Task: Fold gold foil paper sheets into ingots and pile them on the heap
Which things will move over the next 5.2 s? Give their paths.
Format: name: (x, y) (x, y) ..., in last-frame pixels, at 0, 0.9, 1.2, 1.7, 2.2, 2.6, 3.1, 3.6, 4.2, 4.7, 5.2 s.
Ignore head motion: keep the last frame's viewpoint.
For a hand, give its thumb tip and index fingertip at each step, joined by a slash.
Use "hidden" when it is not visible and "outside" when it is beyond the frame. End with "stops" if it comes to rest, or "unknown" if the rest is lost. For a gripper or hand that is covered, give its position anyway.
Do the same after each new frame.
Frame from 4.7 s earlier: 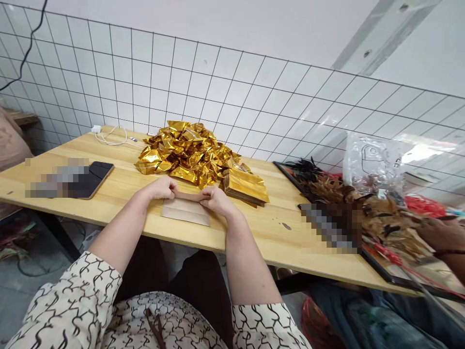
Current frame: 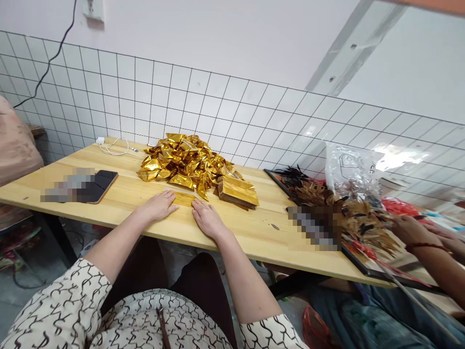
left hand: (178, 206)/(177, 198) (170, 200)/(173, 190) (169, 199)/(173, 189) (170, 199)/(175, 185) (170, 199)/(175, 187) (169, 198)/(171, 199) (169, 200)/(173, 202) (180, 206)/(183, 206) (171, 197)/(172, 200) (164, 196)/(167, 199) (187, 218)/(185, 207)
right hand: (191, 209)/(187, 201) (192, 201)/(194, 198) (194, 200)/(195, 195) (195, 202)/(193, 193) (196, 202)/(192, 199) (196, 203)/(190, 201) (190, 205)/(180, 203) (189, 205)/(180, 203) (190, 202)/(189, 209) (195, 204)/(194, 211) (197, 208)/(194, 211)

